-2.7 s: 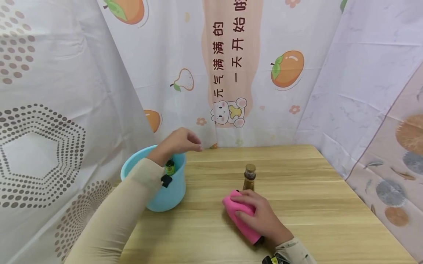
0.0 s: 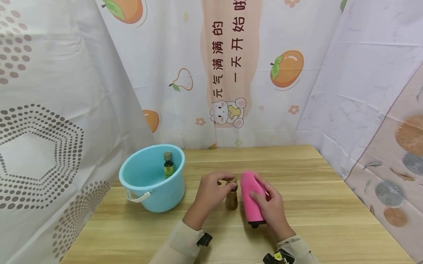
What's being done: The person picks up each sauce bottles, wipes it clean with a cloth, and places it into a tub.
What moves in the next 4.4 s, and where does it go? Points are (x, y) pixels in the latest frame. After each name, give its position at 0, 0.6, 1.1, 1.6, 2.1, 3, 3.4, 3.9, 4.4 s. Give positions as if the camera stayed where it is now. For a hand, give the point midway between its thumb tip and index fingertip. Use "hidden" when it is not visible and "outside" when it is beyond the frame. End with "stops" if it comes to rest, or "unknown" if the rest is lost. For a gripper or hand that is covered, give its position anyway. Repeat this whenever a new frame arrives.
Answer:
pink cloth: (251, 199) (247, 203) (245, 206) (245, 207) (245, 207) (244, 210) (245, 214) stops
right hand: (252, 185) (245, 190) (242, 190) (240, 191) (240, 192) (238, 197) (239, 199) stops

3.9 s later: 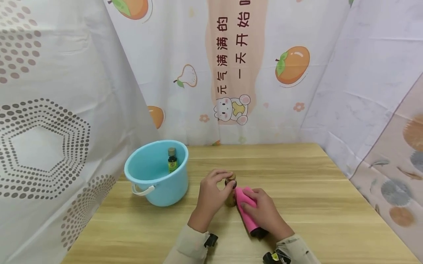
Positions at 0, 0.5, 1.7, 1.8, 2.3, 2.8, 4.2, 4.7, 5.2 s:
pink cloth: (248, 212) (247, 211) (247, 201) (247, 201) (247, 205) (247, 209) (247, 202) stops
right hand: (242, 198) (242, 197) (243, 188) (243, 189) (242, 192) (241, 196) (243, 190) stops

